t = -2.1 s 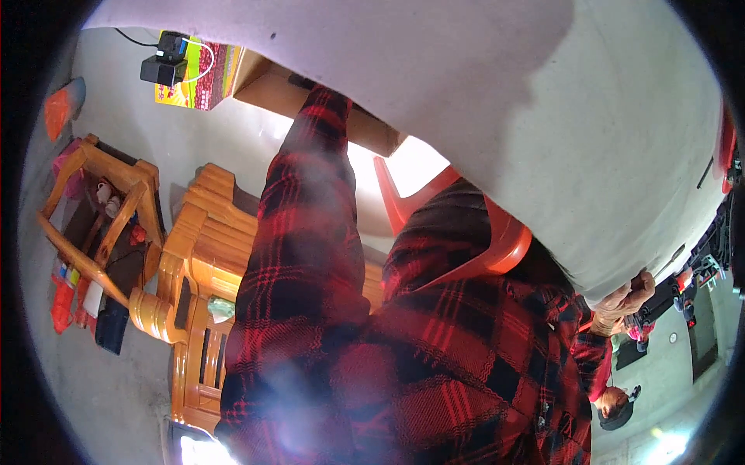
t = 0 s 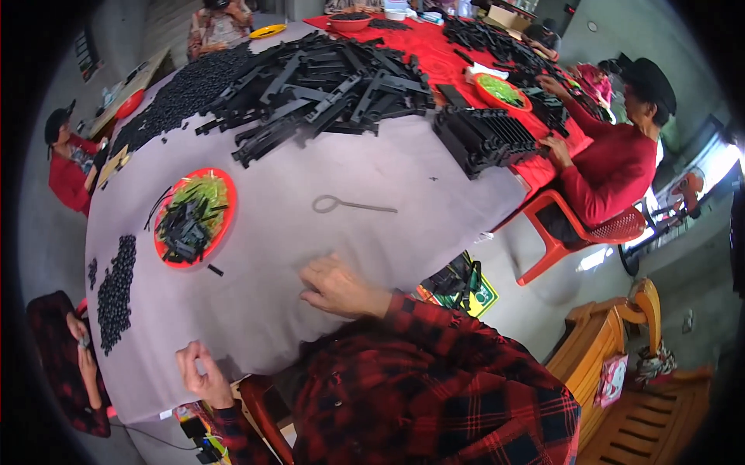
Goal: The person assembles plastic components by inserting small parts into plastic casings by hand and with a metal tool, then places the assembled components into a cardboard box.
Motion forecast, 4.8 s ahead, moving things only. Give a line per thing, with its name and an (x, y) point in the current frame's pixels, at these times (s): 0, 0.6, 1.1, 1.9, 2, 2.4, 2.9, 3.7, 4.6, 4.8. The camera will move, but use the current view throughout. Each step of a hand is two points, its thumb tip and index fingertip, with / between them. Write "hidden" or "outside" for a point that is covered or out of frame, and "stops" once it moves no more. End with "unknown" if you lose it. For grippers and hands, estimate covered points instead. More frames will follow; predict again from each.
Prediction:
long black plastic casing: hidden hidden (320, 116) (320, 116) (320, 116) (320, 116) (320, 116) (329, 112) (309, 152) (309, 197)
left hand: (199, 349)/(196, 344) (280, 321)/(277, 317) (283, 320)/(279, 316) (285, 320)/(282, 317) (286, 320)/(282, 316) (286, 319)/(282, 314) (285, 320)/(282, 316) (287, 322)/(284, 318) (266, 323)/(265, 319) (263, 318)/(262, 313)
right hand: (308, 297)/(314, 281) (311, 296)/(316, 282) (313, 293)/(317, 280) (315, 292)/(320, 280) (315, 292)/(320, 280) (315, 291)/(323, 281) (314, 292)/(321, 281) (326, 138)/(316, 128) (286, 174)/(279, 167) (269, 227)/(261, 219)

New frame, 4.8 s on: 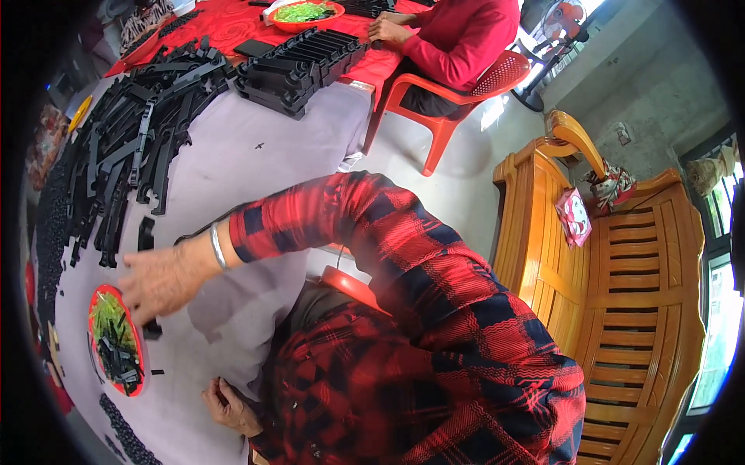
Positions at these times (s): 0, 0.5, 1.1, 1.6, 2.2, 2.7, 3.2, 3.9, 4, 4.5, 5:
long black plastic casing: (148, 273) (214, 323) (218, 338) (215, 339) (214, 344) (215, 346) (204, 359) (201, 360) (193, 359) (169, 354) (189, 375)
left hand: (219, 381)/(215, 378) (219, 384)/(190, 381) (219, 380)/(204, 378) (225, 384)/(208, 379) (227, 382)/(209, 380) (232, 384)/(215, 382) (234, 380)/(214, 379) (240, 378)/(222, 381) (241, 382)/(222, 386) (241, 370)/(226, 373) (228, 360)/(204, 364)
right hand: (155, 313)/(143, 314) (218, 364)/(208, 362) (215, 376)/(194, 366) (228, 399)/(238, 384) (229, 393)/(242, 375) (247, 393)/(241, 385) (245, 350)/(245, 335) (230, 294)/(207, 283) (222, 295)/(196, 272) (201, 366)/(204, 345) (230, 341)/(214, 330)

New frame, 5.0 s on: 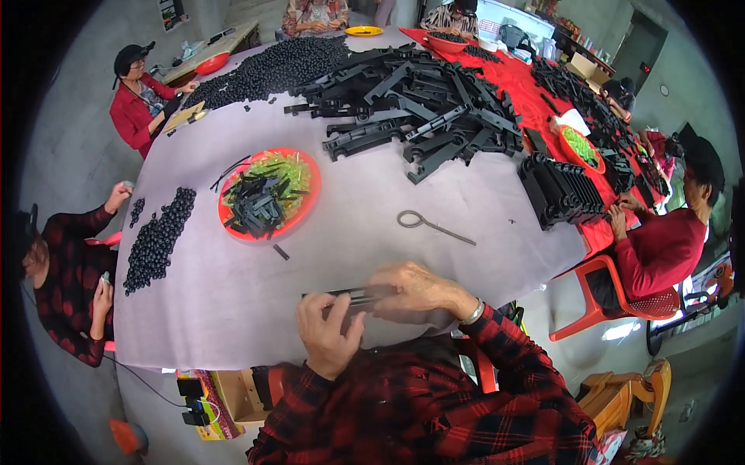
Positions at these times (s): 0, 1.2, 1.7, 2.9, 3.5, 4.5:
long black plastic casing: (359, 298) (378, 284) (378, 285) (381, 291) (373, 294) (377, 289)
small green level vial: hidden hidden (309, 192) (391, 284) (380, 288) (381, 287)
left hand: (358, 316)/(348, 298) (373, 298)/(364, 274) (375, 298)/(365, 278) (377, 307)/(370, 287) (375, 306)/(366, 280) (373, 304)/(373, 290)
right hand: (377, 308)/(372, 289) (383, 238)/(380, 231) (312, 194)/(308, 188) (402, 283)/(400, 279) (390, 285)/(389, 281) (383, 282)/(388, 283)

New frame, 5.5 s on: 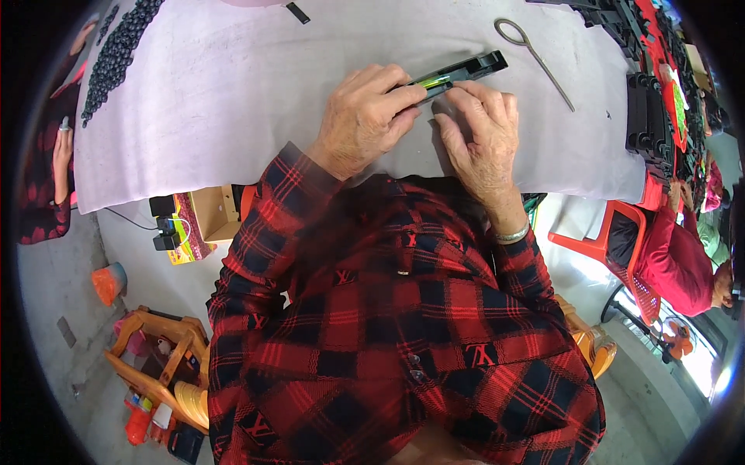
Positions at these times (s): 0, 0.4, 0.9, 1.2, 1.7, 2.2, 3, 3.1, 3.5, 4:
long black plastic casing: (431, 86) (430, 88) (423, 90) (422, 92) (428, 97) (424, 102) (429, 104) (428, 100) (419, 102) (401, 106)
small green level vial: (434, 83) (429, 86) (428, 89) (427, 91) (426, 94) (424, 97) (427, 97) (428, 96) (429, 100) hidden
left hand: (413, 111)/(424, 94) (412, 114)/(422, 96) (411, 115)/(408, 103) (408, 113)/(402, 103) (393, 118)/(385, 106) (392, 121)/(392, 104) (401, 124)/(410, 103) (395, 125)/(404, 99) (396, 138)/(402, 98) (397, 129)/(406, 95)
right hand: (442, 120)/(447, 90) (441, 114)/(440, 84) (436, 113)/(431, 88) (436, 115)/(427, 96) (530, 89)/(531, 82) (451, 120)/(451, 99) (439, 122)/(441, 103) (445, 116)/(452, 94) (445, 66)/(440, 52) (311, 29)/(307, 22)

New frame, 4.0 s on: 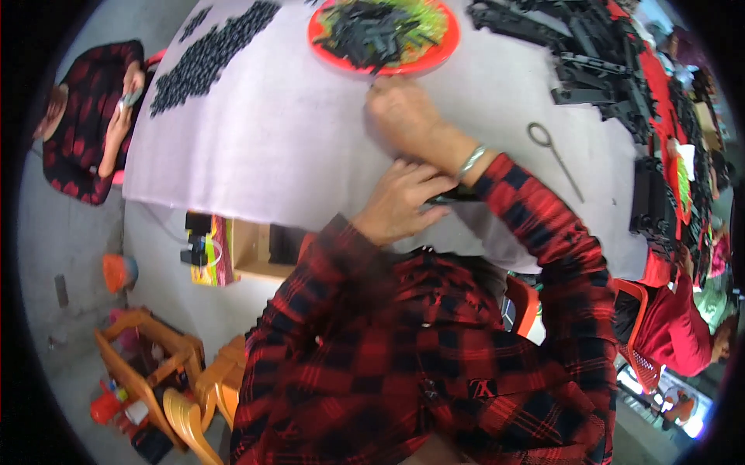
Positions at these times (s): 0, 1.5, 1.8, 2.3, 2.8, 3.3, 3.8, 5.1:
long black plastic casing: (448, 195) (468, 197) (468, 197) (468, 197) (468, 197) (458, 197) (455, 199) (470, 196)
small flat black strip: hidden (408, 147) (427, 165) (494, 198) (495, 189) (469, 194) (468, 194) (474, 195)
left hand: (438, 212)/(449, 185) (390, 160)/(391, 151) (408, 172)/(404, 164) (382, 169)/(384, 179) (433, 180)/(425, 171) (449, 209)/(459, 174) (452, 210)/(465, 162) (443, 215)/(460, 199)
right hand: (378, 111)/(375, 103) (418, 150)/(415, 137) (429, 163)/(433, 157) (493, 191)/(494, 196) (507, 184)/(505, 187) (484, 189)/(483, 195) (485, 189)/(487, 194) (487, 189)/(487, 190)

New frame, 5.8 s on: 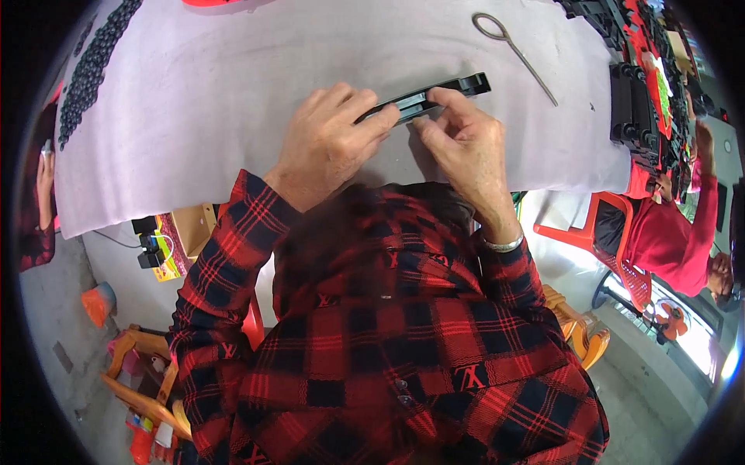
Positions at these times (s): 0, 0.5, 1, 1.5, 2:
small flat black strip: (412, 102) (426, 100) (418, 102) (419, 101) (431, 99)
left hand: (376, 131)/(392, 116) (389, 127)/(410, 108) stops
right hand: (420, 123)/(429, 101) (425, 117)/(435, 103) (421, 115)/(420, 109) (420, 118)/(419, 113) (523, 51)/(526, 41)

